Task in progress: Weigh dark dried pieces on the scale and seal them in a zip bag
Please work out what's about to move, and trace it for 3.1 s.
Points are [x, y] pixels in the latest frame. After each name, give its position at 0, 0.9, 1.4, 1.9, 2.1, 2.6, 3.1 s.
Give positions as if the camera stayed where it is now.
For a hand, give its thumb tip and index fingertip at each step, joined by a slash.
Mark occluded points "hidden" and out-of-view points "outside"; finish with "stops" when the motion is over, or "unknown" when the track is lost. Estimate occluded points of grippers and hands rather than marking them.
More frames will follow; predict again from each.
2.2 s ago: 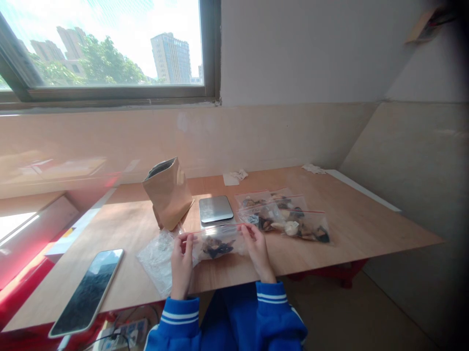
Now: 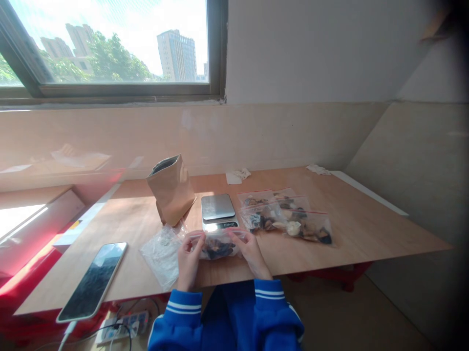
left hand: [204, 237]/[204, 234] [209, 240]/[209, 236] [211, 239]/[211, 238] [215, 242]/[215, 238] [216, 242]/[216, 238] [215, 242]/[216, 243] [218, 237]/[221, 241]
right hand: [230, 233]/[225, 230] [227, 237]/[222, 234] [226, 234]/[224, 233] [224, 239]/[223, 237] [225, 237]/[225, 237] [220, 240]/[218, 242] [235, 230]/[226, 234]

